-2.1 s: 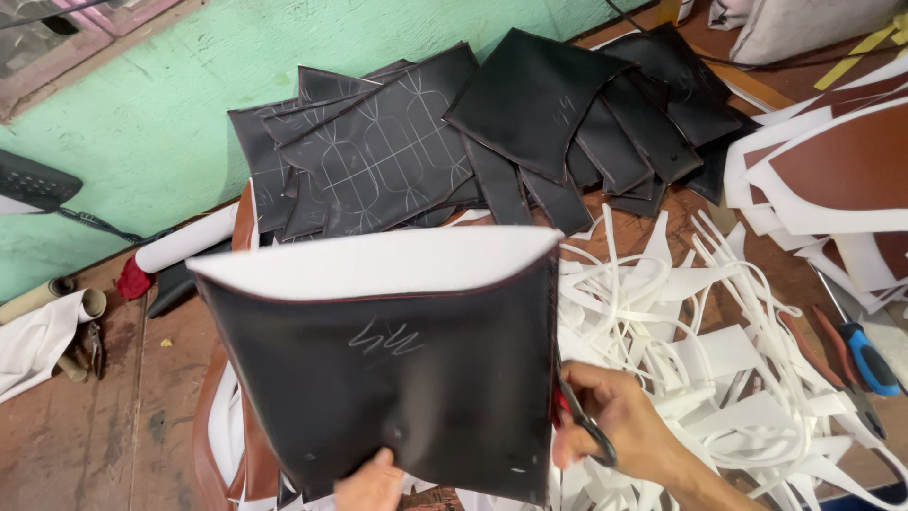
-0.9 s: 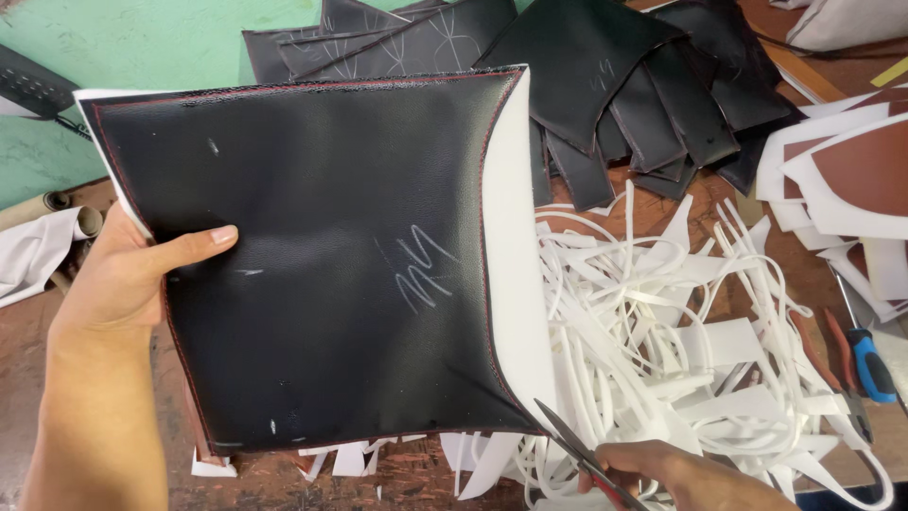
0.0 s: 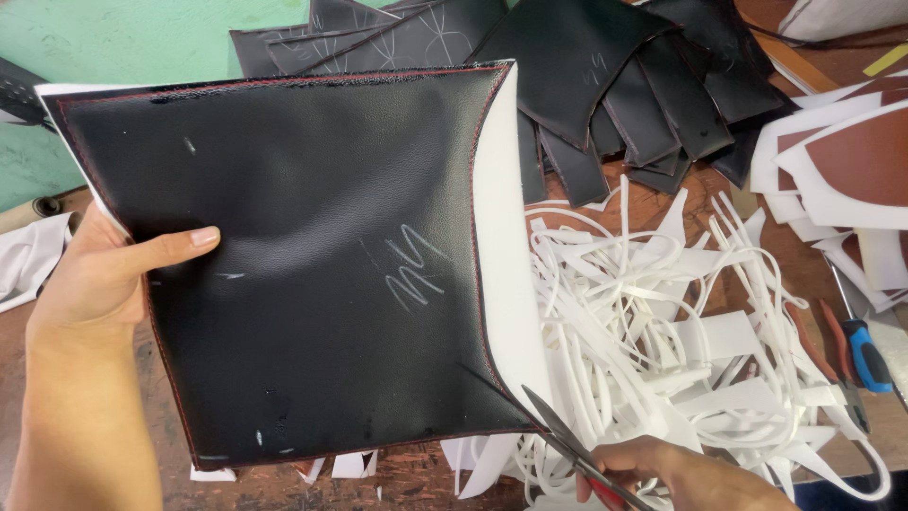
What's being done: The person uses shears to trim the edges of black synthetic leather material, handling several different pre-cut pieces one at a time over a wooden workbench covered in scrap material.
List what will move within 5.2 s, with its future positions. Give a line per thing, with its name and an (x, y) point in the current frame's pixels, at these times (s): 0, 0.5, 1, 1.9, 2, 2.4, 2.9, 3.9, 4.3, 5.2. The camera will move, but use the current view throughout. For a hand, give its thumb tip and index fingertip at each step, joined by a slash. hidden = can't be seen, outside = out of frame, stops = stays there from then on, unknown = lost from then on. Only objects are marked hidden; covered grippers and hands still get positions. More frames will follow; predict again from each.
black leather panel with white foam backing: (305, 263) (300, 252) (309, 257) (368, 287) (379, 295) (408, 322) (414, 333) (456, 342) (477, 357) (488, 366)
shears with red and black handles: (579, 457) (566, 459) (550, 446) (563, 433) (565, 436) (556, 389) (559, 400) (577, 380) (578, 373) (546, 285)
left hand: (207, 241)/(195, 168) (195, 237)/(175, 148) (206, 250)/(196, 178) (278, 295)/(275, 256) (291, 299)/(288, 259) (332, 322)/(337, 292) (338, 330)/(344, 304) (389, 353)/(393, 333) (410, 377)/(413, 358) (442, 395)/(438, 365)
right hand: (614, 489)/(608, 439) outside/(607, 463) outside/(570, 461) (561, 471)/(554, 418) (556, 467)/(556, 414) (564, 463)/(560, 406) (586, 481)/(576, 446) (590, 444)/(571, 414) (565, 438)/(555, 382) (536, 400)/(525, 361)

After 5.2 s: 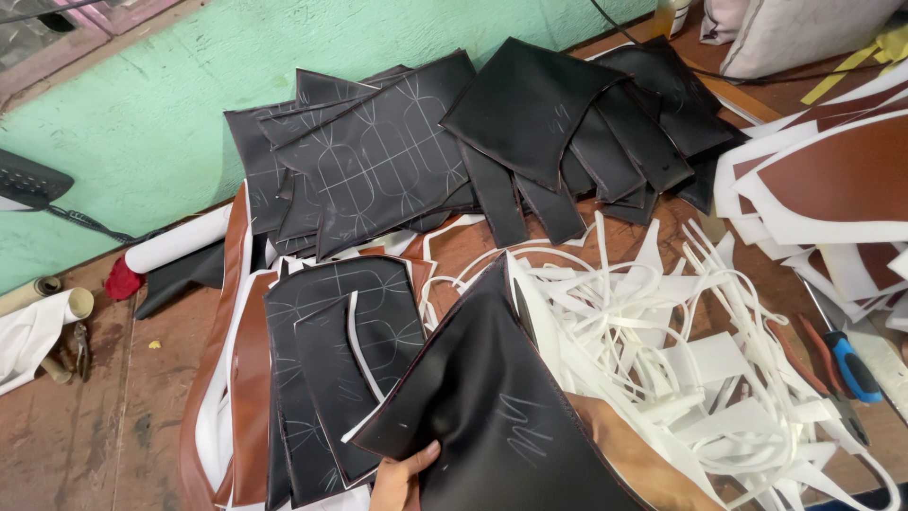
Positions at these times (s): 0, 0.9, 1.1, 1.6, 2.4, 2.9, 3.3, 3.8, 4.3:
black leather panel with white foam backing: (482, 412) (501, 408) (481, 405) (452, 362) (429, 314) (388, 322) (180, 253) (176, 258) (180, 261)
shears with red and black handles: (528, 326) (537, 312) (546, 340) (560, 409) (611, 416) (572, 428) (524, 425) (522, 394) (522, 395)
left hand: (438, 446)/(433, 415) (452, 450)/(452, 418) (421, 439)/(417, 406) (400, 366)/(400, 357) (459, 373)/(464, 356) (427, 347)/(419, 335) (325, 318)/(292, 276) (320, 322)/(278, 281) (322, 326)/(279, 285)
right hand: (528, 442)/(516, 403) (540, 403)/(523, 383) (538, 412)/(535, 393) (547, 450)/(553, 435) (613, 480)/(615, 464) (579, 490)/(573, 479) (528, 444)/(512, 449) (536, 483)/(510, 416) (533, 484)/(526, 440)

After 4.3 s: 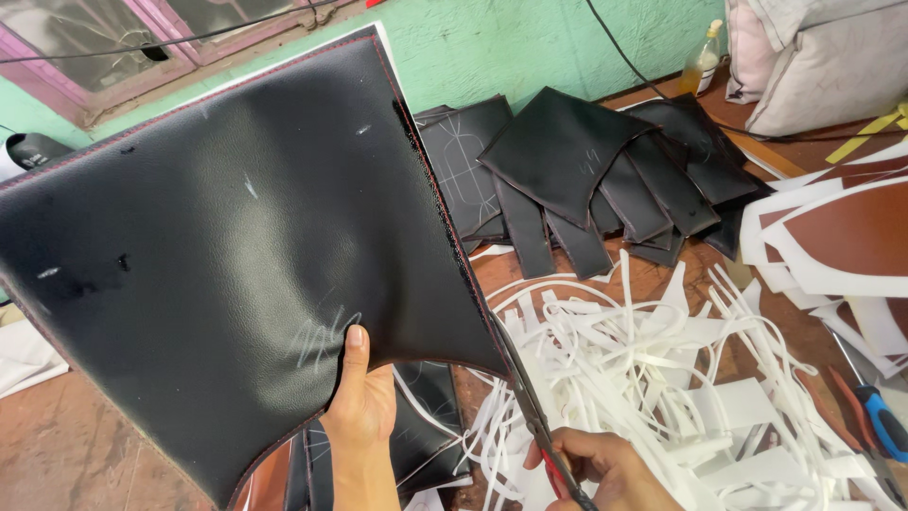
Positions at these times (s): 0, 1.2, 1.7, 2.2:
black leather panel with white foam backing: (248, 263) (378, 325) (400, 348) hidden
shears with red and black handles: (536, 423) (546, 373) (557, 373) (557, 377)
left hand: (360, 334)/(326, 293) (423, 393)/(424, 376) (441, 409)/(461, 398) unknown
right hand: (543, 510)/(537, 468) (555, 474)/(523, 407) (561, 443)/(531, 408) (561, 436)/(527, 408)

